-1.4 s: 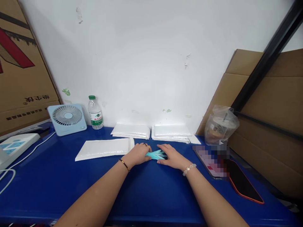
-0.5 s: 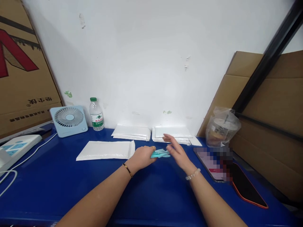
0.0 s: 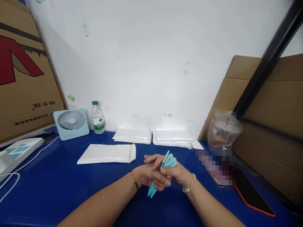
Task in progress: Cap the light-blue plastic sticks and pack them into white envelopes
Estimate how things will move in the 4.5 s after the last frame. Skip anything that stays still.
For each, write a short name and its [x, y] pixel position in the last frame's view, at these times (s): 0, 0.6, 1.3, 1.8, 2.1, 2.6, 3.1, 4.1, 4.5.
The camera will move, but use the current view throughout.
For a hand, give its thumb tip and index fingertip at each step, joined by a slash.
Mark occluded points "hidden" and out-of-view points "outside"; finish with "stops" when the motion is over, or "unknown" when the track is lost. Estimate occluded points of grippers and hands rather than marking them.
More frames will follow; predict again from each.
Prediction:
bunch of light-blue plastic sticks: [161, 174] [175, 152] [157, 129] [150, 138] [150, 140] hidden hidden hidden hidden
white padded envelope: [107, 154] [106, 153] [132, 148] [132, 150] [133, 152] [141, 153] [170, 153] hidden [176, 190]
left hand: [173, 188]/[166, 179] [118, 168]/[125, 144] [145, 148]/[146, 138] [143, 148]/[145, 138] [144, 150]/[147, 140] [147, 144]/[149, 131] [154, 145]/[158, 140] [159, 150]/[158, 154] [155, 158]/[154, 159]
right hand: [163, 171]/[156, 165] [169, 146]/[169, 147] [151, 125]/[150, 128] [148, 128]/[144, 127] [141, 143]/[140, 135] [158, 138]/[158, 138] [183, 153]/[177, 151] [200, 161]/[193, 160] [193, 165]/[184, 161]

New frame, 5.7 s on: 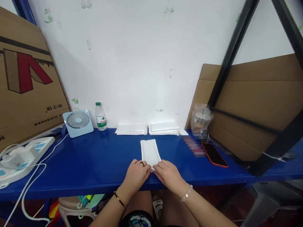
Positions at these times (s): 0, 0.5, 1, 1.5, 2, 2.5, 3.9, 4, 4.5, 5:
white padded envelope: [151, 153] [162, 118] [163, 124] stops
white padded envelope: [132, 128] [132, 128] [132, 128] [128, 122] [147, 134] [146, 131] [128, 122] [129, 122] [125, 123] [120, 135]
left hand: [151, 169]/[151, 170] [139, 161]/[135, 150] [140, 162]/[138, 151] [138, 159]/[134, 150] [134, 143]/[135, 140] [149, 126]/[148, 123] [131, 115]/[128, 114] [132, 117]/[130, 115] [126, 116]/[124, 114] unknown
right hand: [156, 172]/[155, 172] [174, 117]/[175, 119] [154, 125]/[155, 121] [144, 125]/[142, 125] [163, 141]/[162, 138] [159, 145]/[156, 144] [162, 140]/[163, 144] [162, 140]/[163, 144] [161, 141]/[163, 145] [168, 137]/[165, 137]

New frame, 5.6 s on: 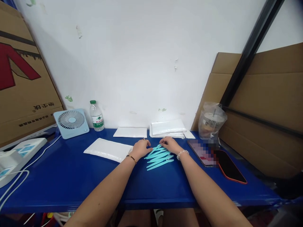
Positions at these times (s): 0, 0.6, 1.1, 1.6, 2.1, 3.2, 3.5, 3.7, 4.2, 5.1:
light-blue plastic stick: hidden [159, 155] [156, 149] [155, 148] [155, 148] hidden hidden hidden hidden hidden
light-blue plastic stick: hidden hidden [153, 157] [154, 157] [154, 150] [157, 150] hidden hidden hidden hidden
light-blue plastic stick: hidden hidden hidden hidden [159, 159] [161, 158] [159, 152] [154, 151] [158, 152] hidden
light-blue plastic stick: hidden hidden hidden hidden hidden [155, 162] [155, 162] [155, 162] [156, 156] [159, 157]
light-blue plastic stick: hidden hidden hidden hidden hidden hidden [161, 164] [161, 164] [161, 164] [159, 154]
left hand: [153, 149]/[150, 147] [153, 157]/[152, 157] [149, 148]/[150, 150] [153, 154]/[151, 152] [150, 150]/[151, 148] [154, 152]/[154, 151] [154, 151]/[153, 154] [150, 150]/[148, 151] [154, 151]/[154, 150] [157, 153]/[156, 153]
right hand: [162, 145]/[160, 144] [171, 159]/[171, 156] [163, 148]/[162, 150] [162, 155]/[162, 153] [169, 151]/[170, 150] [172, 164]/[174, 161] [167, 154]/[169, 153] [168, 152]/[170, 151] [164, 158]/[165, 157] [167, 157]/[168, 157]

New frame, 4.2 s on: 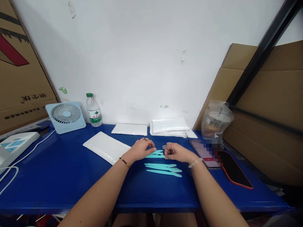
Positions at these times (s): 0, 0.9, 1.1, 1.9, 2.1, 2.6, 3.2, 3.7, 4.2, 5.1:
light-blue plastic stick: [164, 173] [164, 173] [164, 173] [164, 173] [164, 173] [164, 173] [164, 173] [159, 152] [155, 141] [155, 146]
light-blue plastic stick: [161, 165] [160, 154] [160, 152] [159, 152] hidden hidden hidden hidden hidden hidden
light-blue plastic stick: [164, 169] [164, 169] [164, 169] [164, 169] [164, 169] [161, 163] [153, 161] stops
small clear plastic cap: hidden hidden hidden hidden hidden hidden [177, 176] [167, 153] [169, 139] hidden
left hand: [155, 151]/[154, 149] [158, 153]/[157, 152] [158, 152]/[155, 154] [160, 156]/[159, 152] [160, 157]/[159, 158] [157, 156]/[156, 153] [156, 156]/[155, 151] [157, 154]/[157, 157] [151, 140]/[151, 142] [152, 145]/[151, 144]
right hand: [165, 159]/[166, 158] [168, 158]/[169, 157] [168, 154]/[168, 154] [176, 170]/[176, 167] [171, 162]/[172, 160] [172, 169]/[171, 165] [170, 157]/[170, 155] [166, 155]/[166, 155] [171, 137]/[170, 139] [169, 149]/[170, 150]

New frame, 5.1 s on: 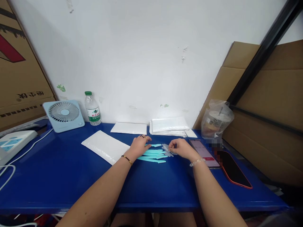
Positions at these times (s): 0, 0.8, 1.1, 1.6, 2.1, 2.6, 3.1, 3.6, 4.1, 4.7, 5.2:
left hand: [151, 145]/[151, 143] [152, 146]/[150, 148] [151, 145]/[150, 146] [151, 145]/[150, 145] [150, 150]/[150, 151] [151, 148]/[149, 149] [151, 146]/[150, 145] [150, 150]/[148, 151] [150, 147]/[148, 148] stops
right hand: [169, 148]/[170, 150] [170, 146]/[169, 148] [170, 146]/[168, 147] [164, 146]/[163, 147] [169, 155]/[168, 155] [168, 150]/[167, 148] [164, 147]/[163, 146] [174, 155]/[173, 154] [170, 150]/[169, 150] [169, 146]/[168, 145] [166, 147]/[165, 145]

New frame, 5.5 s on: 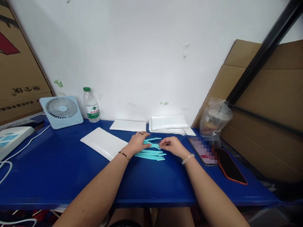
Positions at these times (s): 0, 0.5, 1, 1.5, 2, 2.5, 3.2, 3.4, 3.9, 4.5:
light-blue plastic stick: hidden hidden hidden hidden hidden [153, 154] [153, 154] [153, 154] [158, 149] [155, 145]
left hand: [151, 145]/[151, 138] [151, 147]/[150, 142] [151, 150]/[149, 149] [151, 144]/[149, 143] [150, 149]/[148, 150] [149, 144]/[148, 146] [151, 143]/[149, 144] [151, 147]/[150, 145] [151, 148]/[151, 150] [149, 144]/[148, 146]
right hand: [162, 147]/[161, 145] [169, 146]/[169, 147] [167, 146]/[166, 147] [163, 143]/[161, 143] [168, 147]/[167, 147] [167, 143]/[165, 143] [164, 143]/[164, 142] [173, 150]/[174, 147] [170, 142]/[172, 142] [169, 147]/[171, 144]

